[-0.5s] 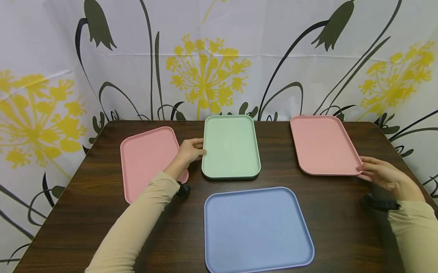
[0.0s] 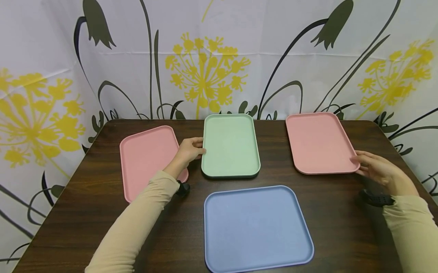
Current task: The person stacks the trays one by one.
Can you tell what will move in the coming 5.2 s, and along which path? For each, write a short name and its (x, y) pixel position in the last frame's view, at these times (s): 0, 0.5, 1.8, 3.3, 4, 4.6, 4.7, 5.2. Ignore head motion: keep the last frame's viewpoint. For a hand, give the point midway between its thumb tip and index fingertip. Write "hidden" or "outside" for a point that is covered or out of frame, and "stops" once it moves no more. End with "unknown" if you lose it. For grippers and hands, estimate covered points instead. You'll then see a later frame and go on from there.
pink tray: (321, 142) (316, 139) (302, 134) (269, 132) (254, 134) (247, 136) stops
left hand: (197, 144) (197, 144) (197, 144) (199, 135) (205, 136) (206, 135) stops
right hand: (341, 155) (336, 151) (323, 145) (290, 142) (274, 145) (268, 146) stops

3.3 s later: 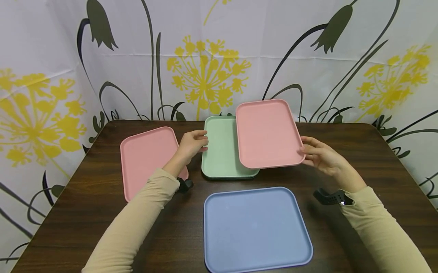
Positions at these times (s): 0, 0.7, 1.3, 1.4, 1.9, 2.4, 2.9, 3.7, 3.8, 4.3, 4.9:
pink tray: (269, 133) (254, 136) (248, 138) (247, 138) (245, 137) (242, 137) (239, 139) (236, 141) (236, 141) (234, 142) (232, 143)
left hand: (199, 136) (205, 137) (206, 137) (207, 136) (208, 139) (206, 139) (204, 139) (201, 140) stops
right hand: (290, 144) (274, 147) (268, 148) (267, 148) (265, 149) (261, 151) (258, 152) (255, 153) stops

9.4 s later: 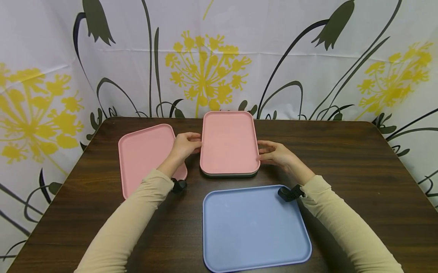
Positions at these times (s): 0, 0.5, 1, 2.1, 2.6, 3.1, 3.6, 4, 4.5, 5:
left hand: (194, 139) (182, 133) (159, 129) (126, 135) (120, 139) (115, 144) (115, 148) (115, 150) (116, 153) (117, 154)

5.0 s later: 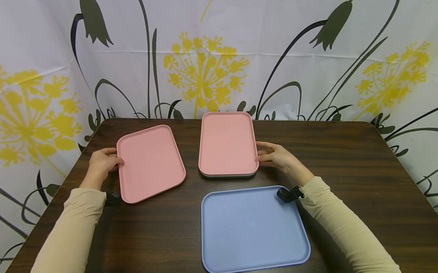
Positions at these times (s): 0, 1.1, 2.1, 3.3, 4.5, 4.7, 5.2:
pink tray: (150, 162) (149, 161) (150, 158) (151, 149) (165, 144) (170, 144) (182, 145)
left hand: (115, 155) (114, 153) (114, 146) (114, 141) (127, 136) (132, 136) (145, 134)
right hand: (247, 150) (247, 150) (247, 150) (247, 150) (253, 141) (252, 138) (242, 141)

